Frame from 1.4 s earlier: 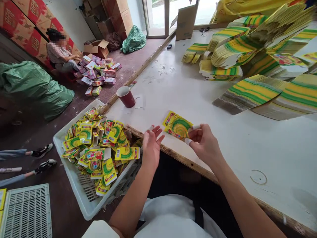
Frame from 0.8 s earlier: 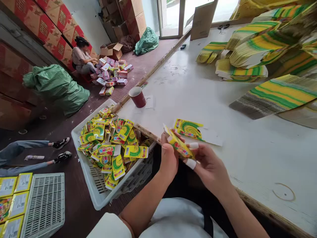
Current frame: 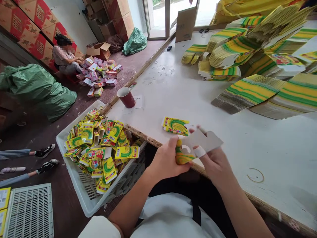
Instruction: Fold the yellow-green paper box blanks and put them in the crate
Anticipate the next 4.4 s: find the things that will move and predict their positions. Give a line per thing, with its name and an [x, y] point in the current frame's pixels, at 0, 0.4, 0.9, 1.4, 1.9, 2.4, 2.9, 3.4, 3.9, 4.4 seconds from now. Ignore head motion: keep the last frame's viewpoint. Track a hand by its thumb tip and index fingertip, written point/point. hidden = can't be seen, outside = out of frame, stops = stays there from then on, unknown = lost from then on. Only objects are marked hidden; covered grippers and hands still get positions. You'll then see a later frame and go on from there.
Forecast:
yellow-green paper box: [188, 148] [190, 150] [185, 150] [181, 147] [106, 122] hidden hidden hidden hidden hidden
yellow-green paper box: [177, 126] [177, 126] [177, 126] [177, 126] [177, 126] [177, 127] [160, 140] [171, 142] [179, 144] [192, 150]
left hand: [192, 164]/[184, 140] [188, 164]/[187, 141] [185, 158]/[182, 138] [183, 158]/[180, 140] [100, 131]/[115, 122] [141, 127]/[148, 126] [143, 130]/[159, 132] [162, 135]/[164, 134] [151, 139]/[160, 120] [194, 163]/[187, 137]
right hand: [194, 145]/[197, 128] [188, 144]/[183, 137] [190, 149]/[182, 137] [188, 154]/[181, 152] [188, 137]/[189, 126] [188, 138]/[187, 128] [165, 160]/[169, 142] [176, 153]/[179, 149] [196, 145]/[190, 150] [190, 143]/[186, 131]

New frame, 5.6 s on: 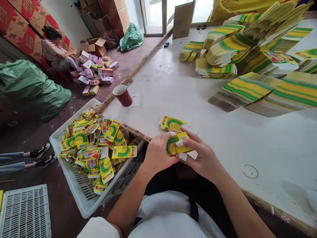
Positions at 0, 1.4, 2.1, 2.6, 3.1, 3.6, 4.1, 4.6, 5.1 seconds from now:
yellow-green paper box: [174, 124] [167, 137] [167, 143] [168, 136] [172, 139] [181, 144] [188, 152] [187, 153] [177, 152]
left hand: [179, 155]/[177, 136] [162, 132]/[169, 127] [145, 136]/[165, 132] [162, 135]/[168, 135] [160, 134]/[164, 131] [189, 163]/[180, 141] [193, 166]/[188, 145] [188, 170]/[184, 148] [181, 160]/[175, 144]
right hand: [179, 152]/[177, 145] [179, 147]/[182, 138] [171, 157]/[175, 143] [173, 150]/[177, 144] [186, 147]/[185, 148] [195, 150]/[207, 125] [206, 147]/[182, 140] [185, 153]/[177, 137] [183, 155]/[179, 139]

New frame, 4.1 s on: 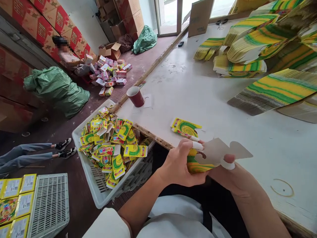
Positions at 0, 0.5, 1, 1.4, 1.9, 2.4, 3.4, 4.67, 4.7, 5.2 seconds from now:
yellow-green paper box: [204, 157] [202, 157] [190, 154] [190, 149] [106, 123] hidden hidden hidden hidden hidden
yellow-green paper box: [186, 128] [186, 128] [186, 128] [186, 128] [187, 129] [176, 135] [191, 148] [190, 154] [190, 155] [194, 156]
left hand: [208, 172]/[204, 149] [202, 176]/[198, 151] [194, 164]/[188, 147] [190, 161]/[187, 141] [105, 129]/[123, 122] [155, 130]/[168, 128] [176, 149]/[180, 126] [197, 169]/[187, 141] [196, 169]/[188, 141] [192, 166]/[191, 140]
right hand: [225, 153]/[197, 143] [200, 157]/[190, 140] [197, 159]/[194, 142] [196, 157]/[189, 153] [200, 140]/[195, 131] [186, 150]/[192, 136] [214, 152]/[204, 154] [201, 160]/[186, 157] [203, 161]/[187, 159] [193, 164]/[188, 146]

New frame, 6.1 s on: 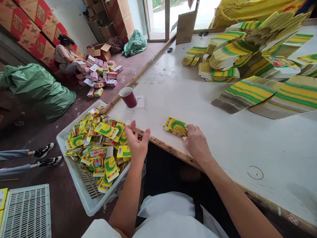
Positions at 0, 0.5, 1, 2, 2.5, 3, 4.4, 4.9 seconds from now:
yellow-green paper box: [177, 127] [162, 138] [177, 139] [190, 148] [181, 148] [181, 147] hidden hidden
yellow-green paper box: hidden [179, 125] [179, 125] [179, 125] [179, 125] [179, 125] [162, 140] [180, 143]
left hand: [150, 128]/[133, 122] [151, 129]/[164, 126] [170, 135]/[172, 132] [190, 163]/[186, 144] [181, 157]/[177, 143] [184, 159]/[178, 141] [155, 139]/[161, 133] [167, 144]/[166, 123]
right hand: [187, 137]/[184, 129] [171, 153]/[175, 138] [187, 146]/[185, 144] [191, 146]/[182, 132] [191, 152]/[181, 144] [188, 155]/[181, 149] [168, 156]/[172, 150] [199, 144]/[190, 147]

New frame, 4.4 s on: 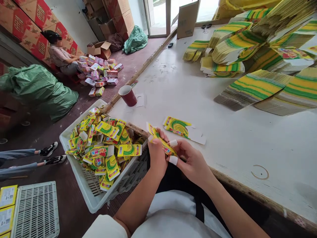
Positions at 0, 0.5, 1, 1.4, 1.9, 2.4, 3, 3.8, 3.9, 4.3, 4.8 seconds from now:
yellow-green paper box: [161, 139] [179, 142] [194, 154] [181, 149] [181, 143] [180, 146] [107, 129] stops
yellow-green paper box: [178, 126] [178, 126] [178, 126] [178, 126] [178, 126] [178, 126] [175, 127] [162, 142] [166, 139] [183, 139] [192, 149]
left hand: [153, 139]/[161, 132] [166, 144]/[166, 122] [193, 165]/[189, 141] [186, 157]/[181, 137] [182, 155]/[176, 138] [179, 156]/[175, 139] [112, 129]/[128, 122] [148, 132]/[162, 134] [155, 135]/[167, 132] [167, 139]/[162, 121] [192, 162]/[187, 137]
right hand: [168, 156]/[171, 149] [200, 143]/[190, 147] [189, 146]/[181, 134] [187, 151]/[176, 139] [188, 150]/[182, 148] [185, 152]/[184, 144] [191, 137]/[184, 129] [168, 157]/[172, 145] [174, 151]/[176, 143] [202, 142]/[194, 144] [195, 142]/[185, 133]

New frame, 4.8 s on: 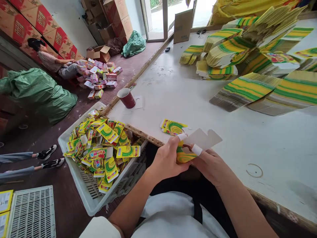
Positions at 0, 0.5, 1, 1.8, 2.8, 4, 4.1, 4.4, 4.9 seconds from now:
yellow-green paper box: [188, 148] [179, 147] [178, 146] [94, 126] hidden hidden hidden hidden hidden
yellow-green paper box: [174, 128] [174, 128] [174, 128] [174, 128] [166, 139] [191, 149] [193, 153] [191, 153] [180, 149]
left hand: [189, 161]/[184, 137] [185, 159]/[186, 139] [179, 155]/[175, 141] [95, 131]/[113, 124] [159, 137]/[169, 137] [187, 162]/[183, 140] [191, 165]/[189, 141] [187, 165]/[189, 145] [182, 161]/[178, 138]
right hand: [191, 141]/[181, 133] [182, 152]/[176, 134] [186, 151]/[177, 144] [187, 137]/[182, 129] [171, 156]/[175, 144] [192, 145]/[193, 129] [189, 145]/[182, 134] [191, 144]/[181, 134] [190, 155]/[176, 156]

